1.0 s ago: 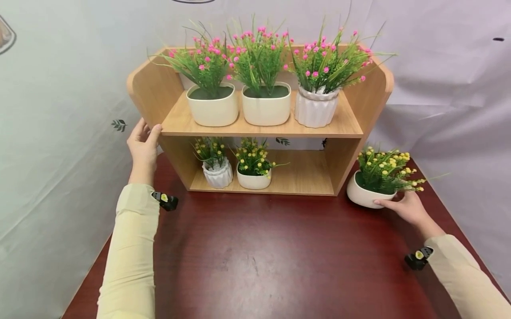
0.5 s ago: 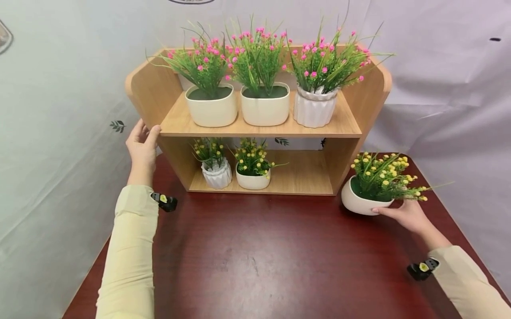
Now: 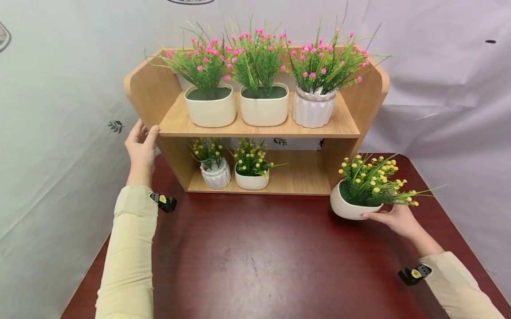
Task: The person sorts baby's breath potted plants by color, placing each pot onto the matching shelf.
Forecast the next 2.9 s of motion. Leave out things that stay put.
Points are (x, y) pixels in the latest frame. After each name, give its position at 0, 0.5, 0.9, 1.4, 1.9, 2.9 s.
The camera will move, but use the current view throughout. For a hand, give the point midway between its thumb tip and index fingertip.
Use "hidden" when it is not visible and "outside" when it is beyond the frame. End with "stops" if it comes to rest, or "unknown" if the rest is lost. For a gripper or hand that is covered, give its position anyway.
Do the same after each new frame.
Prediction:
yellow baby's breath in an oval cream pot: (359, 193) (338, 196) (318, 191) (309, 182) (300, 178) (295, 169)
right hand: (367, 204) (344, 206) (325, 202) (315, 192) (305, 185) (300, 175)

